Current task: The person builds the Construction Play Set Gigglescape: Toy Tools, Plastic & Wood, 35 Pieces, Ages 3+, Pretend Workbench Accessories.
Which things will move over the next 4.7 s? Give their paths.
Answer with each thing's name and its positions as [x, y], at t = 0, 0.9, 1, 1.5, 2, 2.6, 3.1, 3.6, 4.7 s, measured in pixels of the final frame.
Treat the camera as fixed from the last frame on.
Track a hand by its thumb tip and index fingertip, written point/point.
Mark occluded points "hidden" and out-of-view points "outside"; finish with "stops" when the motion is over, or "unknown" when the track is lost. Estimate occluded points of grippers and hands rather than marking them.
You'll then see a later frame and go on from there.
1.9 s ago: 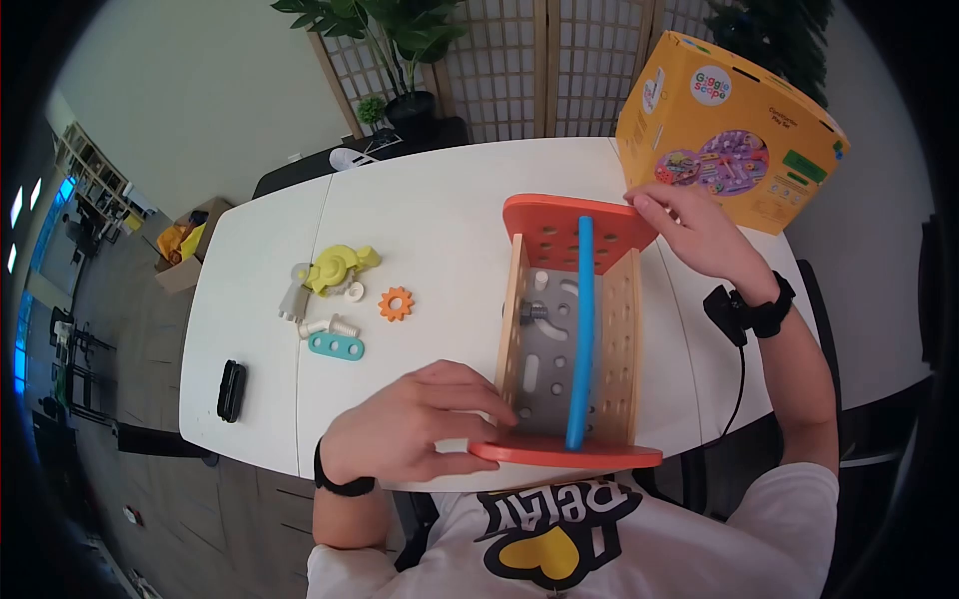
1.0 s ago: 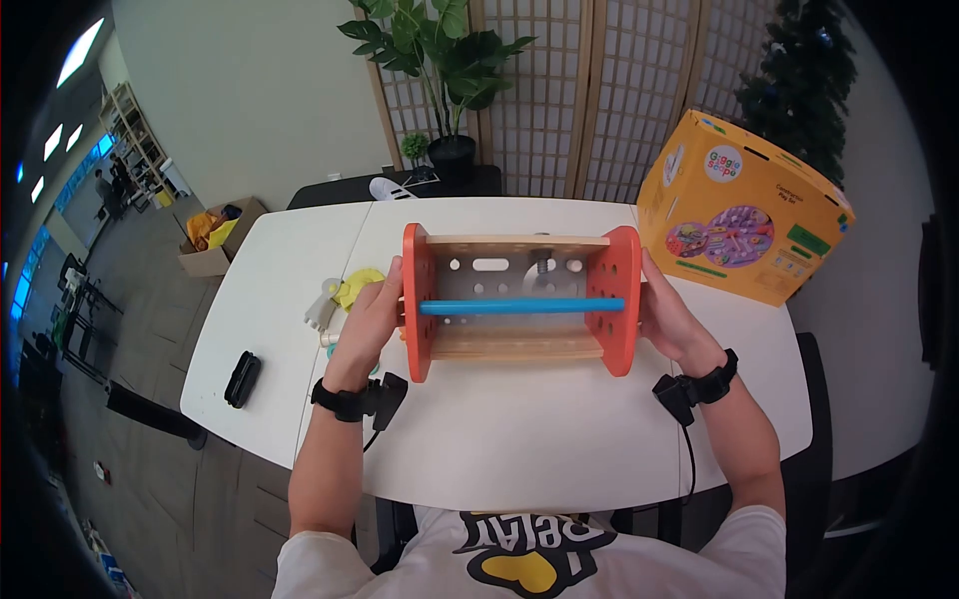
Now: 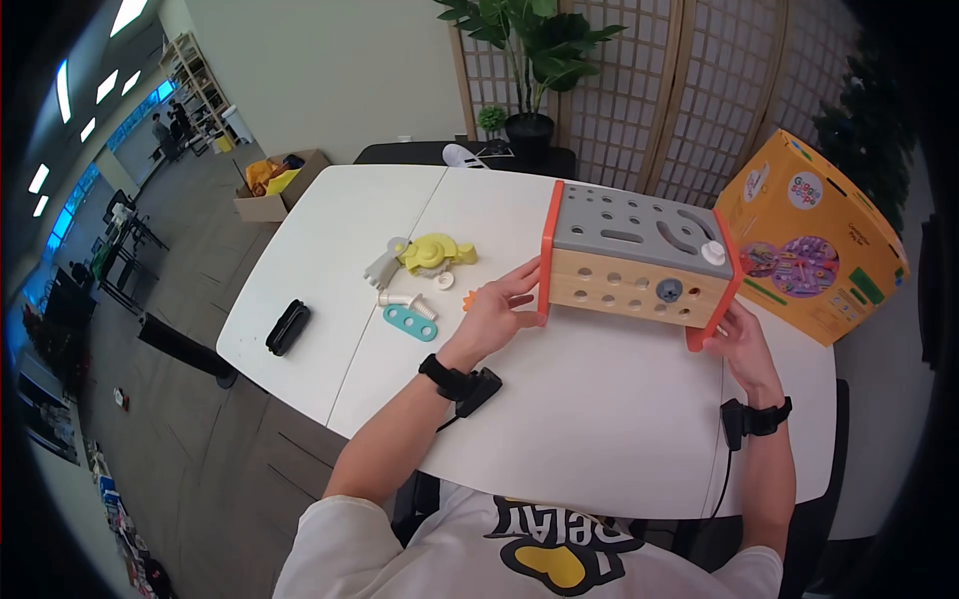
wooden toy toolbox workbench: [635, 258] [616, 267] [616, 267] [616, 267] [616, 267] [616, 267] [616, 267] [616, 265] [617, 256]
orange toy gear: [470, 301] [470, 301] [470, 301] [475, 299] [482, 297] [554, 364] [578, 336] [577, 312] [591, 294]
white toy bolt: [394, 298] [381, 292] [377, 293] [392, 299] [396, 286] [566, 355] [585, 324] [581, 304] [591, 302]
left hand: [541, 320]/[555, 267] [383, 289]/[388, 276] [374, 299]/[378, 284] [381, 307]/[385, 294] [389, 302]/[381, 288] [565, 396]/[541, 349] [574, 353]/[574, 324] [580, 326]/[572, 299] [591, 310]/[588, 251]
right hand: [704, 346]/[705, 292] [684, 292]/[704, 259] [602, 336]/[609, 300] [480, 326]/[471, 288] [495, 315]/[489, 297] [574, 373]/[579, 337] [588, 354]/[591, 346] [618, 307]/[623, 257] [596, 308]/[617, 258]

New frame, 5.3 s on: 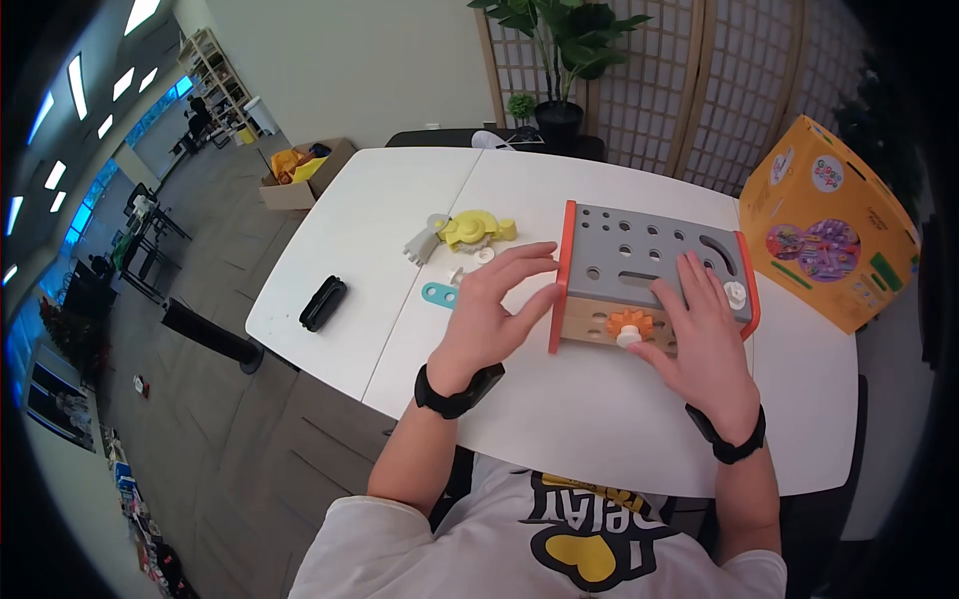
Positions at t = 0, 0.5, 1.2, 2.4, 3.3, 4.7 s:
wooden toy toolbox workbench: [650, 282] [645, 288] [644, 286] [655, 310] [659, 312] [628, 306]
white toy bolt: [628, 337] [621, 352] [621, 352] [635, 371] [637, 373] [622, 376]
white toy bolt: [458, 276] [458, 276] [458, 276] hidden hidden [497, 256]
yellow-green toy saw with gray base: [465, 231] [465, 231] [466, 230] [534, 233] [584, 238] [621, 217]
left hand: [554, 291]/[554, 265] [418, 253]/[414, 248] [450, 273]/[447, 260] [568, 236]/[555, 191] [586, 261]/[584, 213] [493, 269]/[484, 249]
right hand: [637, 343]/[660, 286] [630, 361]/[653, 300] [629, 359]/[653, 299] [635, 378]/[658, 323] [636, 380]/[657, 324] [626, 381]/[654, 320]

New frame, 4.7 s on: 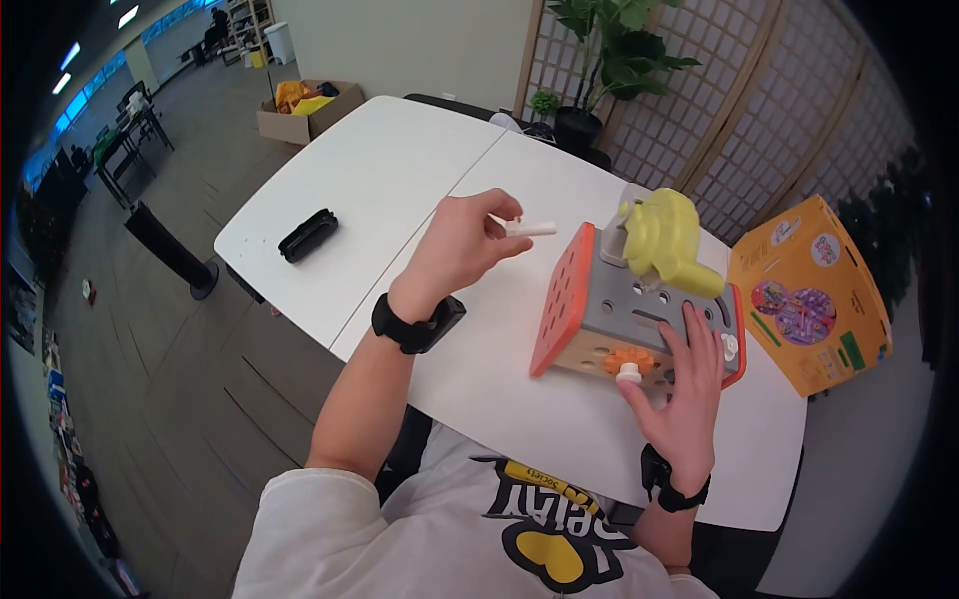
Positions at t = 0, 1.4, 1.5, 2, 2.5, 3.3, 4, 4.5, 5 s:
wooden toy toolbox workbench: [637, 311] [660, 329] [665, 331] [668, 326] [663, 339] [691, 343] [674, 341] [651, 339] [649, 338]
white toy bolt: [628, 374] [682, 274] stops
white round toy nut: [496, 229] [496, 229] [496, 229] [496, 229] [496, 229] [597, 268] [630, 341] [607, 313] [599, 313]
left hand: [521, 240]/[516, 218] [554, 381]/[611, 267] [562, 379]/[607, 257] [586, 294]/[583, 238] [577, 284]/[577, 261] [591, 281]/[602, 249] [608, 322]/[618, 304] [572, 279]/[564, 293] [575, 287]/[571, 298]
right hand: [625, 381]/[664, 329] [712, 396]/[712, 362] [721, 394]/[723, 357] [757, 369]/[753, 332] [757, 357]/[752, 332] [648, 393]/[653, 360] [630, 353]/[635, 339] [608, 326]/[603, 322] [612, 336]/[599, 312]

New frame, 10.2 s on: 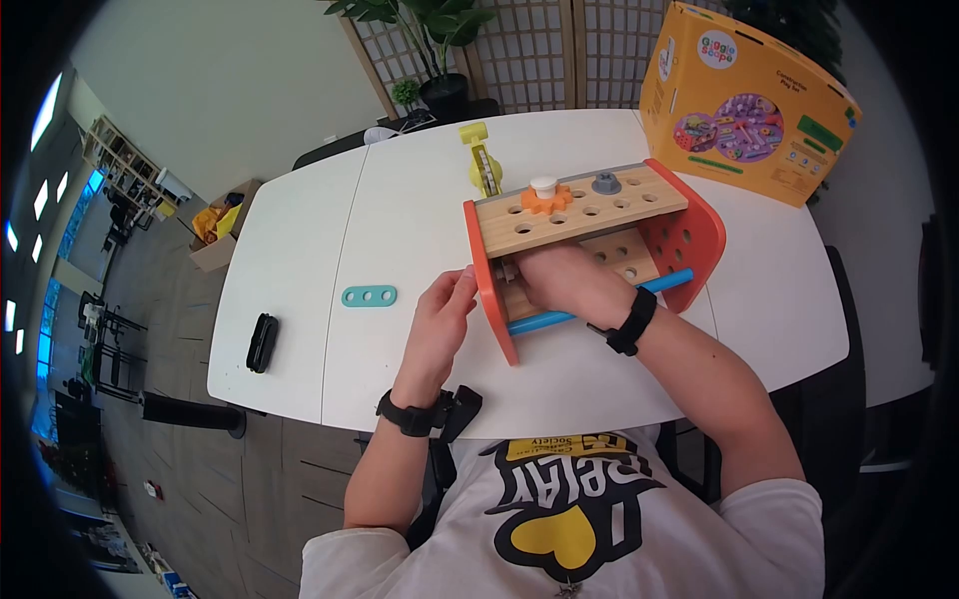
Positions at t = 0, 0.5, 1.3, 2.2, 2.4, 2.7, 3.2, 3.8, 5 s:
wooden toy toolbox workbench: [586, 250] [586, 250] [586, 251] [586, 250] [587, 249] [586, 250] [586, 250] [585, 250] [569, 227]
left hand: [466, 268]/[484, 276] [468, 269]/[485, 277] [467, 270]/[485, 275] [468, 269]/[485, 275] [467, 270]/[485, 275] [468, 272]/[485, 276] [468, 271]/[484, 274] [467, 270]/[485, 274] [462, 218]/[464, 208]
right hand: [530, 272]/[510, 259] [532, 273]/[513, 262] [532, 276]/[511, 266] [526, 273]/[512, 265] [525, 272]/[509, 260] [521, 269]/[509, 259] [525, 276]/[507, 264] [514, 278]/[503, 265] [670, 174]/[656, 198]

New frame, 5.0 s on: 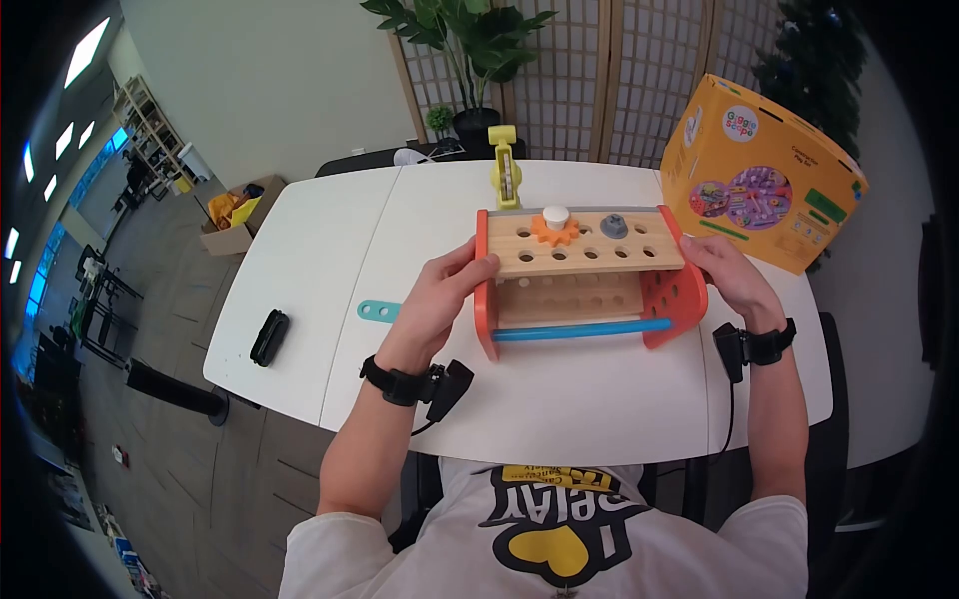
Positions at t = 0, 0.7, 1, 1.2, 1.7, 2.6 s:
wooden toy toolbox workbench: [586, 276] [586, 262] [585, 258] [584, 258] [581, 260] [569, 263]
teal three-hole strip: [381, 311] [381, 311] [381, 311] [395, 309] [454, 237] [511, 239]
left hand: [493, 253]/[493, 244] [490, 305]/[491, 255] [457, 302]/[435, 270] [409, 305]/[358, 287] [478, 249]/[438, 224] [276, 334]/[248, 314]
right hand: [681, 237]/[666, 257] [666, 315]/[674, 276] [670, 315]/[680, 278] [671, 302]/[687, 258] [674, 299]/[681, 254] [674, 300]/[675, 257]

